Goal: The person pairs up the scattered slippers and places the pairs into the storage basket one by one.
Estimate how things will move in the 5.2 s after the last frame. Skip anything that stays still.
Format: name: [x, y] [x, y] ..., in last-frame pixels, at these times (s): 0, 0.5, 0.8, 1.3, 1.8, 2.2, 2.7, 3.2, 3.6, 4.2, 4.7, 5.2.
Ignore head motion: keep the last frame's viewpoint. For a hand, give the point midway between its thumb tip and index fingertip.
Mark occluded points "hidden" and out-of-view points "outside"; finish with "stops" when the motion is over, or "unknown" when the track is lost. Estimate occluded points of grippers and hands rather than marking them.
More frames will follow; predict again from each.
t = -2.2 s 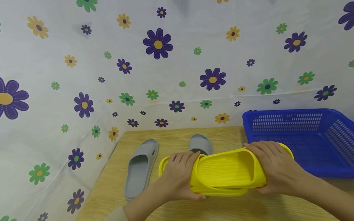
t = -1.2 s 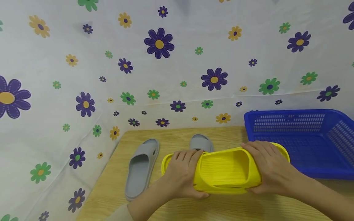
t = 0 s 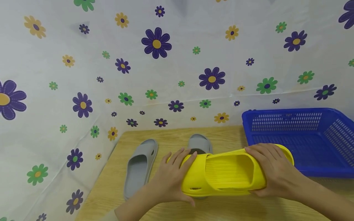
nested pair of yellow slippers: [228, 174] [226, 176] [224, 176] [225, 178] [226, 180] [224, 182] [225, 181] [230, 182] [230, 182] [233, 181] [233, 176] [235, 168]
left hand: [190, 174] [189, 174] [186, 175] [186, 177] [187, 178] [188, 180] [193, 180] [200, 181] [201, 181] [206, 181] [206, 176] [209, 168]
right hand: [237, 165] [237, 169] [245, 168] [244, 170] [243, 171] [239, 173] [239, 173] [241, 174] [241, 175] [241, 173] [241, 170] [243, 163]

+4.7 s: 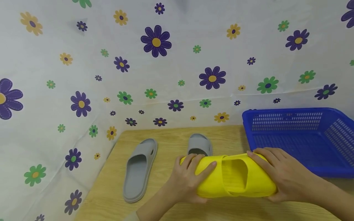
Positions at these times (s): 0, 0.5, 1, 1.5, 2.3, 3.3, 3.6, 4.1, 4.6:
nested pair of yellow slippers: [233, 176] [236, 168] [241, 163] [245, 158] [253, 144] [266, 137] [273, 137] [279, 136] [286, 131]
left hand: [206, 176] [209, 168] [214, 162] [218, 158] [225, 146] [235, 139] [241, 139] [250, 146] [257, 154]
right hand: [242, 170] [244, 164] [247, 158] [249, 153] [254, 139] [266, 132] [273, 132] [278, 132] [285, 130]

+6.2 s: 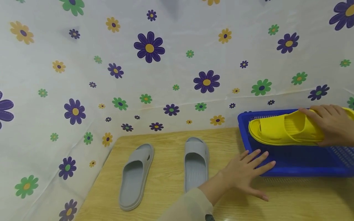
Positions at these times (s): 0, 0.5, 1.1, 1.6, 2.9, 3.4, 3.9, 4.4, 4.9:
nested pair of yellow slippers: [299, 129] [294, 131] [290, 133] [289, 136] [286, 137] stops
right hand: [293, 126] [284, 128] [281, 127] [285, 129] [282, 125] [267, 124] [257, 126] [247, 131] [236, 132]

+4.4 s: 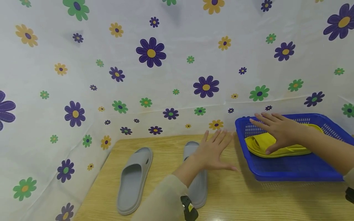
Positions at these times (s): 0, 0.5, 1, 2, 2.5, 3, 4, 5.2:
left hand: [225, 148] [213, 144] unknown
right hand: [246, 135] [235, 136] [226, 136] [209, 134] unknown

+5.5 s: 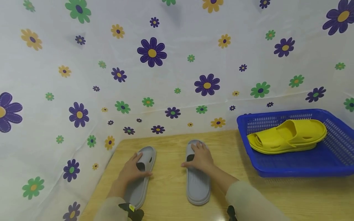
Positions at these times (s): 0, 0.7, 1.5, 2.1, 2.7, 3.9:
gray slipper: [139, 179] [144, 176] [145, 175] [145, 176] [149, 173] [148, 177]

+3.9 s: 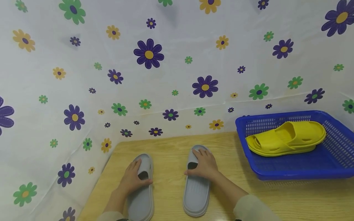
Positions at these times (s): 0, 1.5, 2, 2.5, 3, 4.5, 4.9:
gray slipper: [141, 187] [148, 192] [150, 195] [152, 197] stops
left hand: [143, 166] [144, 169] [144, 171] [144, 173] [145, 173] [143, 189] [143, 189]
right hand: [183, 157] [187, 159] [189, 160] [190, 160] [189, 160] [198, 172] [198, 175]

